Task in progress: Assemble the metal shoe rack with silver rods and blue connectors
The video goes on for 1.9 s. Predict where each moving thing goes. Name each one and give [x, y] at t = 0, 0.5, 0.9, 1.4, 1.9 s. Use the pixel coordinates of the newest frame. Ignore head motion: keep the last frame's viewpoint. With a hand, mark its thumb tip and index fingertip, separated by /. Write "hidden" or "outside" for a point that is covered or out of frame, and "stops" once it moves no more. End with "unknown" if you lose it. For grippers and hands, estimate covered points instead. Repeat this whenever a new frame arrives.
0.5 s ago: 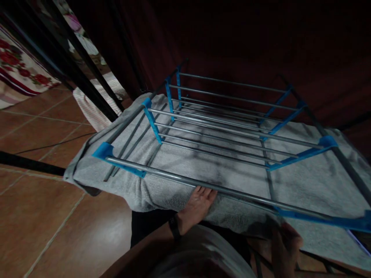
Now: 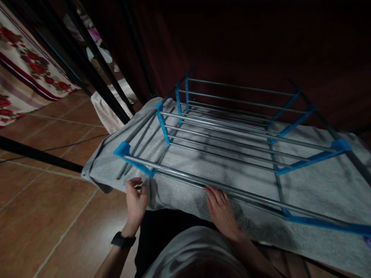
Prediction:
left hand: [147, 184]/[143, 180] [151, 178]/[153, 176] [154, 182]/[155, 179] stops

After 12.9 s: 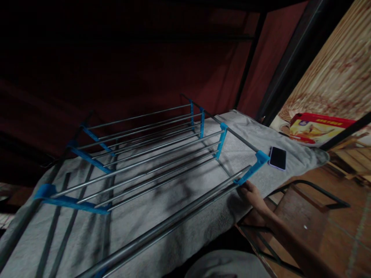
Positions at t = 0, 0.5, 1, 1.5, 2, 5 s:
silver metal rod: hidden [178, 223] [185, 218] stops
silver metal rod: [51, 232] [51, 232] [51, 232] hidden hidden [45, 246]
silver metal rod: [174, 218] [174, 218] [174, 218] [189, 204] [192, 207] [174, 213]

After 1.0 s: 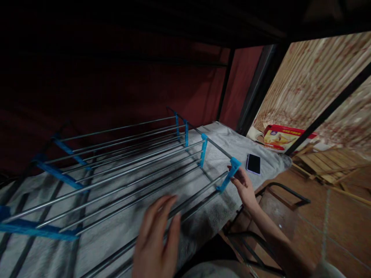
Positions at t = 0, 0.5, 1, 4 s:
metal shoe rack with blue connectors: [139, 174] [138, 170] [140, 171] [143, 180]
silver metal rod: [10, 228] hidden hidden outside
silver metal rod: [162, 219] [170, 213] [172, 215] [153, 224]

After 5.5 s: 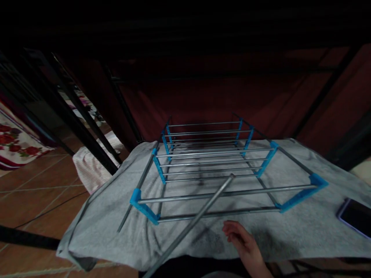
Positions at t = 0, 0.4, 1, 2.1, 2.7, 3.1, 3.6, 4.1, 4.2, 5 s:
silver metal rod: hidden hidden [215, 223] [210, 212] [211, 211] [220, 215] [219, 216] [219, 220] [219, 217] [219, 216]
right hand: [230, 234]/[225, 228] [247, 225]/[243, 217] [249, 207]/[249, 209] [270, 198]/[267, 201] [271, 201]/[267, 203] [249, 225]/[246, 228] [227, 208]/[226, 209] [186, 239]/[174, 234] [181, 239]/[170, 232] [170, 224]/[162, 222]

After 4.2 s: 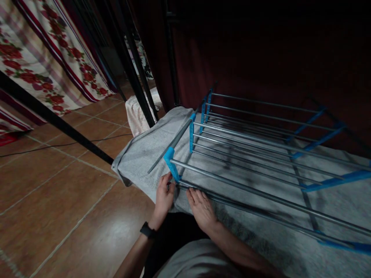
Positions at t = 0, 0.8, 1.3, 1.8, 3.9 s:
left hand: [174, 182]/[174, 174] [169, 177]/[170, 168] [172, 165]/[179, 172] [171, 160]/[176, 171] [171, 163]/[172, 169]
right hand: [194, 202]/[186, 192] [189, 188]/[182, 182] [188, 186]/[178, 178] [180, 184]/[178, 177] [181, 180]/[178, 175]

